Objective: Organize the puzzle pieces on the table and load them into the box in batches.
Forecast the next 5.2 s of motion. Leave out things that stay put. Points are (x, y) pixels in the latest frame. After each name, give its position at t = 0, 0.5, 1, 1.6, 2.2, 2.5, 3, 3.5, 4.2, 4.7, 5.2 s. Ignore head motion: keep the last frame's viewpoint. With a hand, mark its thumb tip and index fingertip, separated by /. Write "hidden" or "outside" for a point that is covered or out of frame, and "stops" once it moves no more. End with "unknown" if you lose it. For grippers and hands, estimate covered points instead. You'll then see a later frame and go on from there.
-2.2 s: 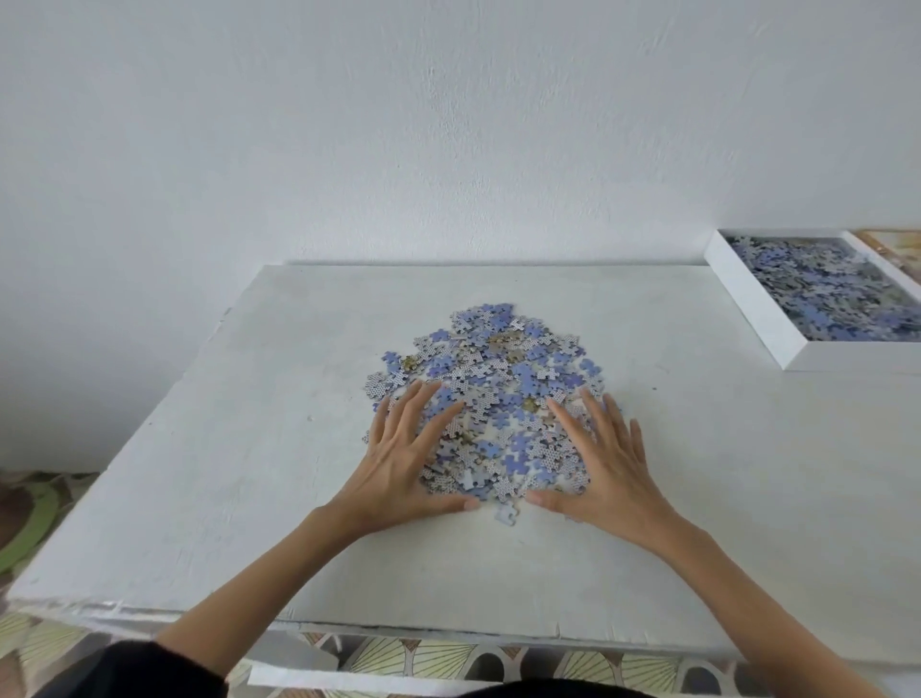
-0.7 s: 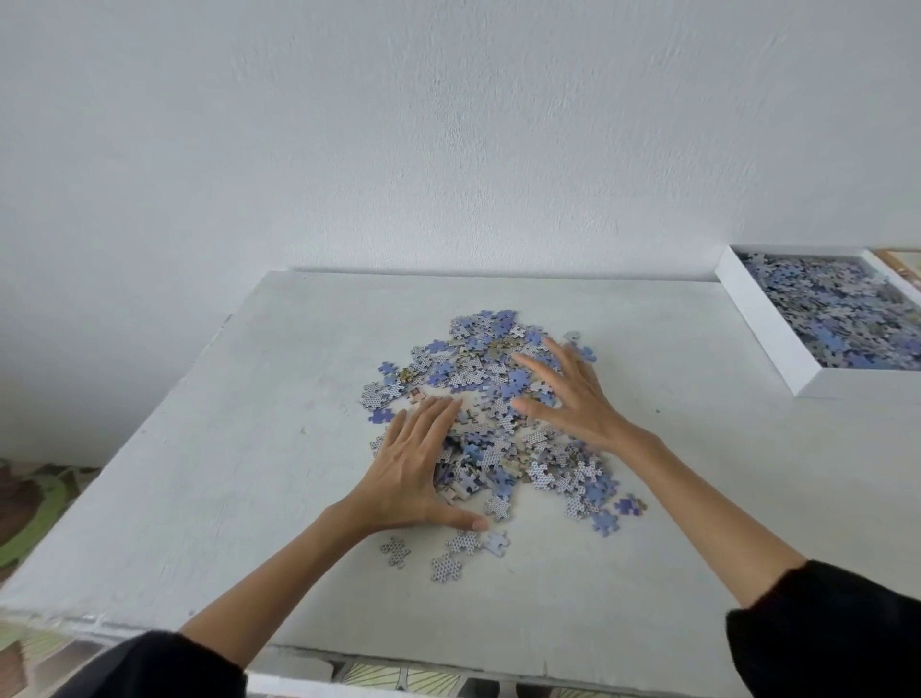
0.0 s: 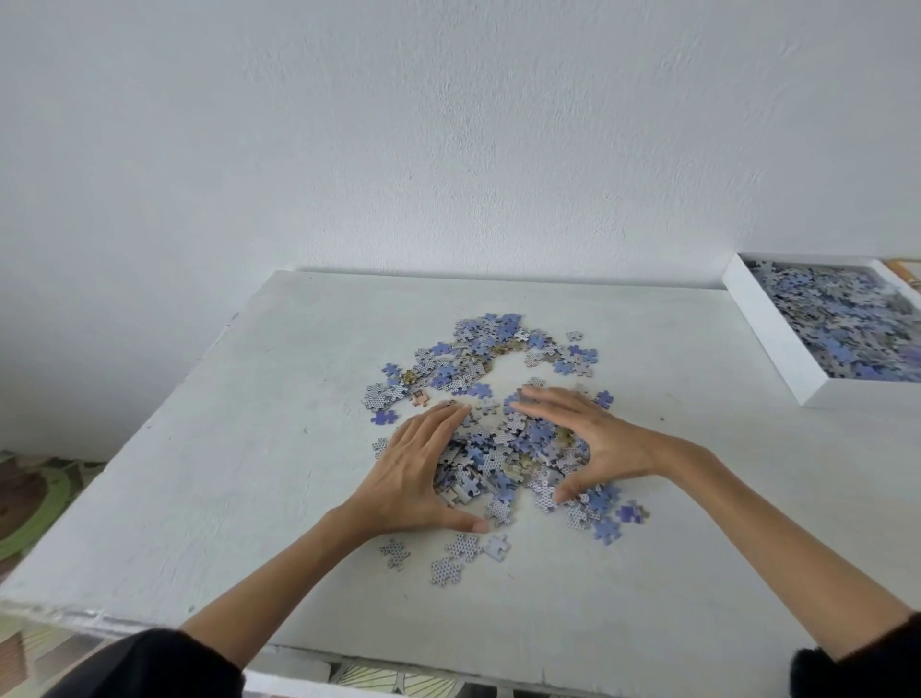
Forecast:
handful of puzzle pieces: hidden hidden hidden (460, 459) (437, 429) (436, 414) (515, 367) (778, 315) (867, 343) hidden hidden
handful of puzzle pieces: hidden hidden hidden (536, 428) (541, 394) (549, 390) (630, 350) (878, 270) (882, 298) hidden hidden
left hand: (494, 523)/(471, 400) (493, 521)/(467, 396) (489, 507)/(476, 428) (493, 482)/(482, 433) (475, 434)/(481, 417) (475, 423)/(484, 405) (556, 377)/(561, 359) (815, 324)/(820, 315) (911, 357)/(901, 348) (900, 337)/(894, 332) (812, 328)/(833, 326)
right hand: (550, 496)/(508, 404) (520, 477)/(494, 401) (512, 464)/(499, 401) (511, 444)/(505, 417) (517, 411)/(509, 370) (522, 400)/(515, 376) (597, 360)/(591, 338) (835, 283)/(833, 265) (854, 302)/(842, 294) (863, 293)/(843, 284) (796, 284)/(780, 269)

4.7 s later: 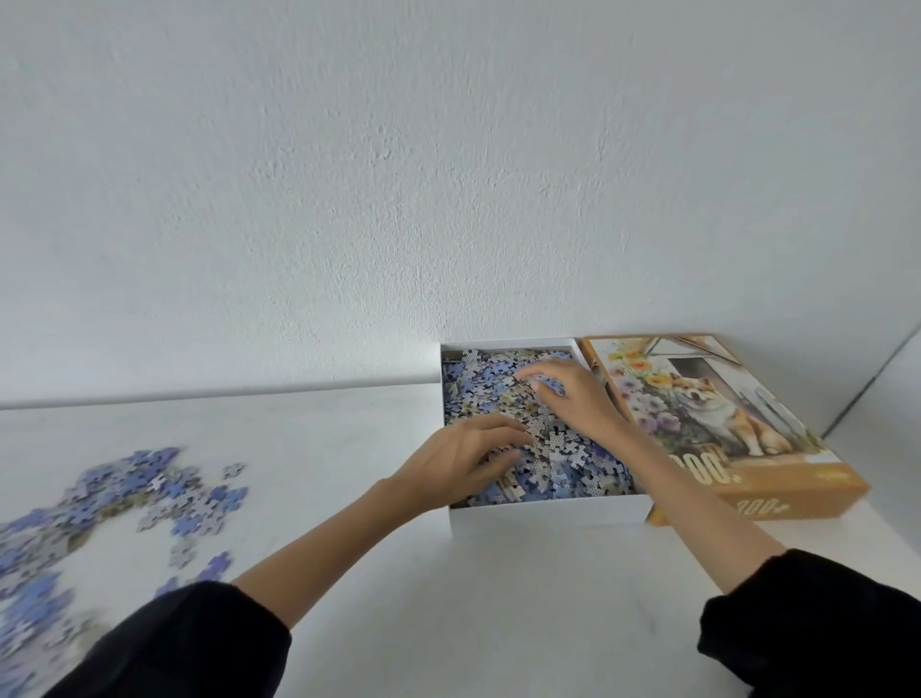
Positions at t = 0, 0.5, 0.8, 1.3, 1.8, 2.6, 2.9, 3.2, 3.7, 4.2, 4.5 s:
pile of loose puzzle pieces: (94, 525) (94, 525) (94, 525) (94, 525) (158, 608) (116, 627) (130, 611) (154, 624) (95, 553) stops
handful of puzzle pieces: hidden hidden hidden hidden hidden hidden hidden (56, 618) (43, 572) (53, 563) (79, 552)
left hand: (524, 447)/(535, 435) (378, 469)/(404, 462) (172, 533)/(210, 520) outside outside outside outside outside outside outside outside
right hand: (530, 385)/(515, 376) (406, 401)/(391, 385) (235, 456)/(213, 438) (76, 518)/(98, 472) outside/(69, 474) outside outside/(27, 560) (10, 640)/(48, 594) (11, 592)/outside (18, 587)/outside (24, 574)/(32, 557)

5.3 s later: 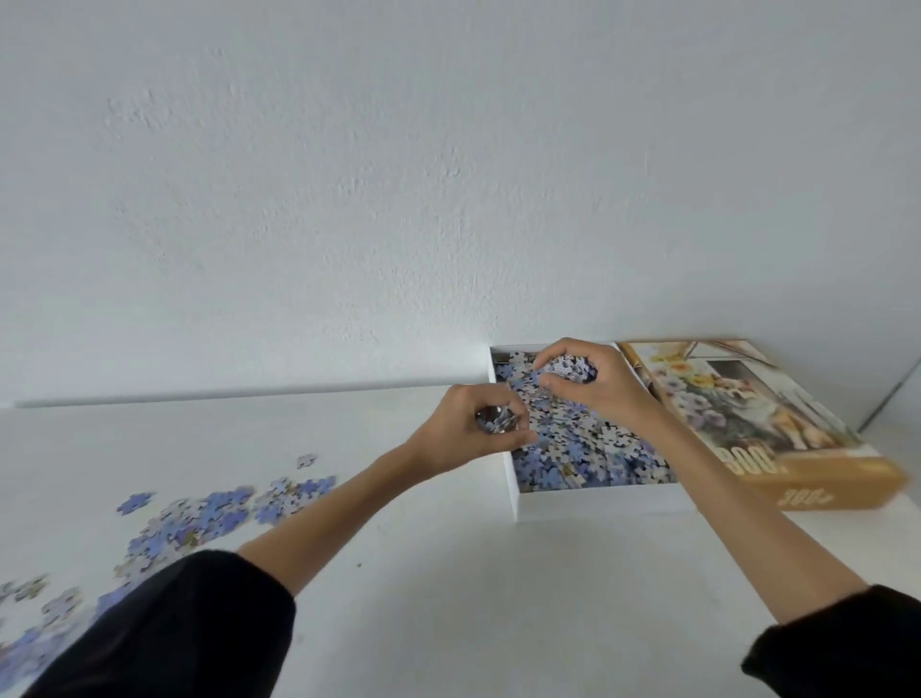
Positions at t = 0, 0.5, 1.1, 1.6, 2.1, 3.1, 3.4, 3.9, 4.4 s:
pile of loose puzzle pieces: (173, 535) (173, 535) (173, 535) (173, 535) (173, 535) (156, 627) (86, 665) (88, 653) (105, 653)
handful of puzzle pieces: (568, 370) (608, 384) hidden hidden hidden hidden hidden hidden hidden
left hand: (537, 435)/(526, 432) (611, 434)/(595, 406) (604, 446)/(572, 397) (477, 411)/(475, 385) (202, 465)/(206, 443) (15, 666)/(125, 544) outside/(64, 596) outside/(37, 647) outside/(16, 578)
right hand: (538, 380)/(532, 372) (583, 385)/(572, 378) (590, 383)/(572, 373) (528, 373)/(510, 354) (307, 472)/(316, 446) (149, 602)/(232, 517) (84, 695)/(190, 554) outside/(9, 673) outside/(204, 609)

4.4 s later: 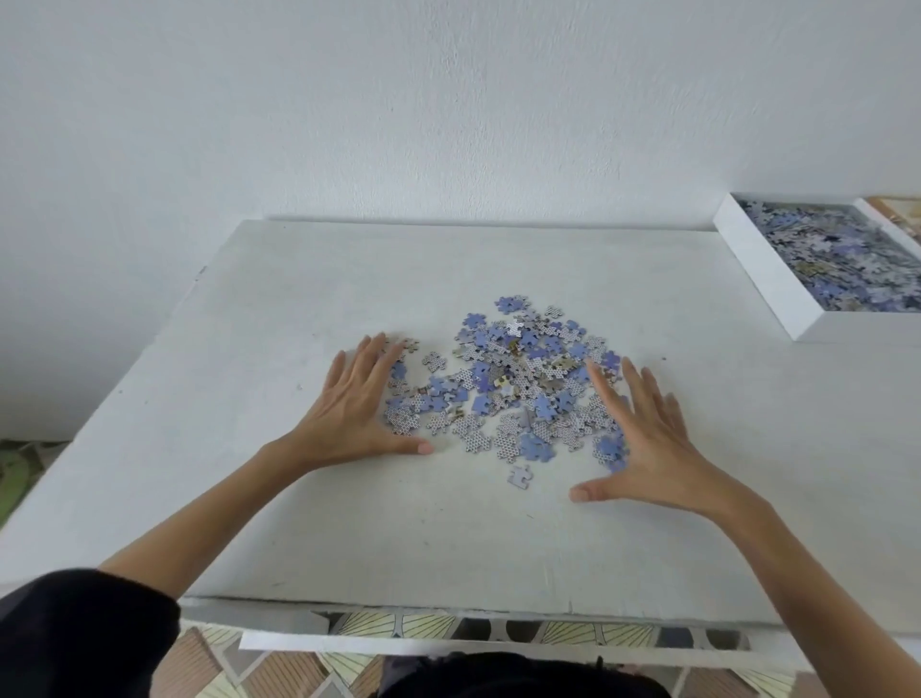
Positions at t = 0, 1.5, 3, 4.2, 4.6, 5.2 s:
pile of loose puzzle pieces: (515, 386) (517, 374) (499, 379) (477, 349) stops
handful of puzzle pieces: hidden hidden (465, 368) (468, 331) (539, 298) (818, 230)
handful of puzzle pieces: hidden hidden (524, 371) (553, 322) (636, 270) (896, 206)
left hand: (432, 447)/(402, 335) (510, 430)/(498, 301) (491, 399)/(481, 303) (498, 331)/(506, 326) (577, 301)/(576, 294) (847, 238)/(857, 236)
right hand: (572, 499)/(591, 363) (545, 433)/(516, 308) (504, 394)/(490, 352) (523, 337)/(509, 319) (606, 287)/(593, 267) (854, 223)/(846, 203)

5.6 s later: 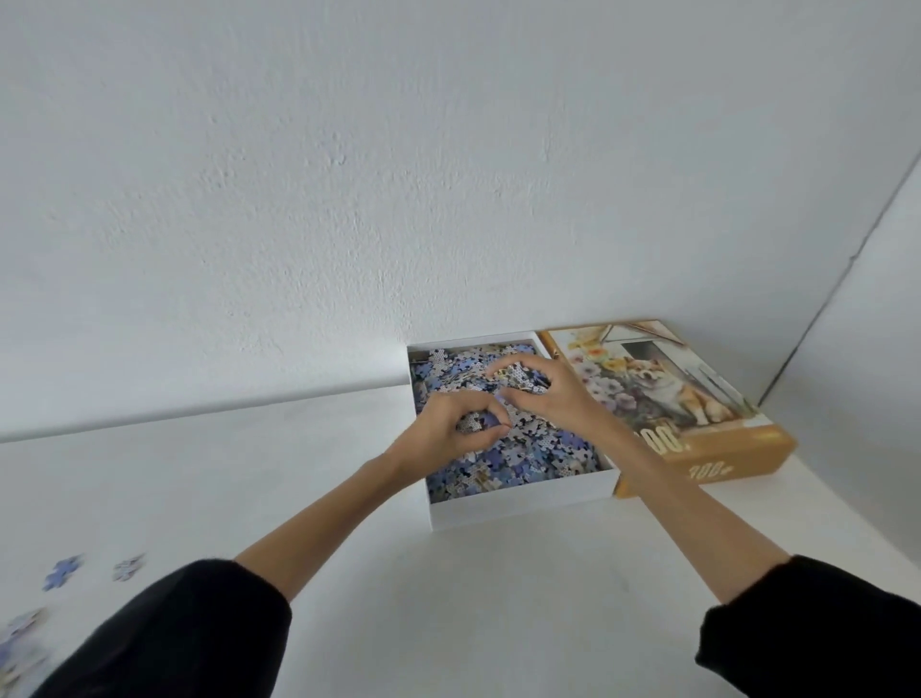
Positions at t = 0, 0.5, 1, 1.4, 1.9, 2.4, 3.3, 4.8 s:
pile of loose puzzle pieces: (22, 640) (22, 640) (22, 640) (22, 640) (22, 640) (22, 640) (22, 640) outside
left hand: (506, 429)/(508, 427) (506, 443)/(493, 397) (507, 435)/(488, 388) (476, 398)/(459, 363) (496, 378)/(489, 346) (487, 364)/(466, 341) (446, 377)/(447, 352) outside
right hand: (496, 393)/(485, 374) (492, 372)/(483, 369) (502, 379)/(494, 378) (491, 385)/(500, 395) (518, 364)/(507, 349) (504, 367)/(508, 337) (487, 374)/(477, 353) (1, 623)/(33, 561)

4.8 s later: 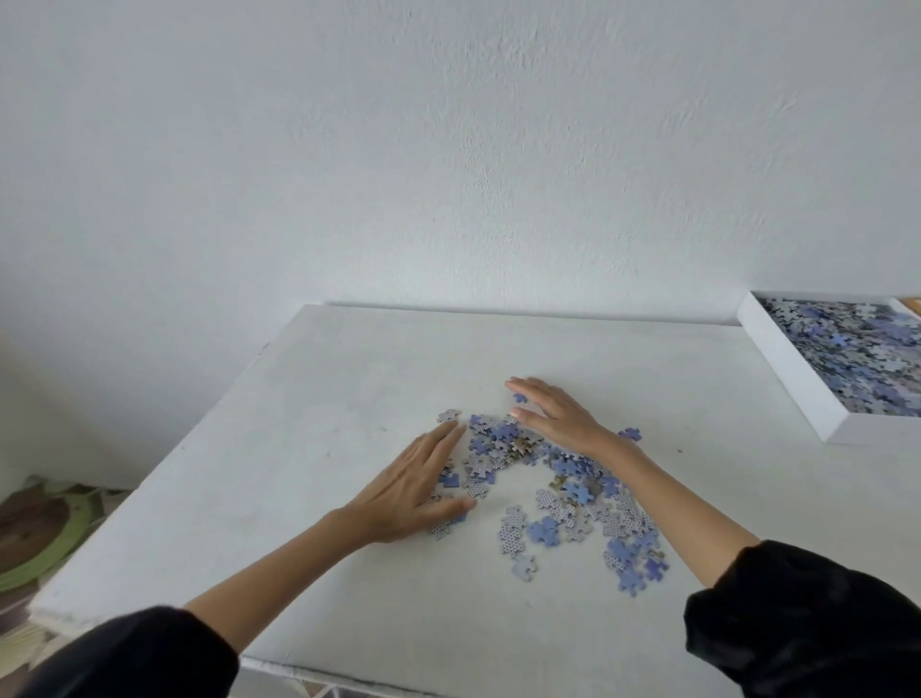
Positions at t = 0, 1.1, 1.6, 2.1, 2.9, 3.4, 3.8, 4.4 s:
pile of loose puzzle pieces: (540, 482) (549, 491) (542, 478) (539, 489) (532, 507) (532, 507) (532, 507) hidden
handful of puzzle pieces: hidden hidden hidden (505, 475) (489, 459) (544, 413) (704, 358) (864, 336)
handful of puzzle pieces: hidden hidden hidden (571, 483) (579, 444) (649, 403) (807, 344) (912, 323)
left hand: (478, 497)/(467, 420) (496, 575)/(490, 425) (530, 530)/(523, 398) (529, 495)/(528, 458) (510, 462)/(521, 451) (573, 414)/(589, 399) (733, 365)/(750, 353) (908, 346)/(874, 338)
right hand: (510, 412)/(505, 382) (602, 596)/(611, 443) (557, 542)/(554, 422) (547, 500)/(552, 464) (558, 456)/(547, 442) (616, 412)/(610, 403) (766, 350)/(762, 342) (886, 320)/(873, 315)

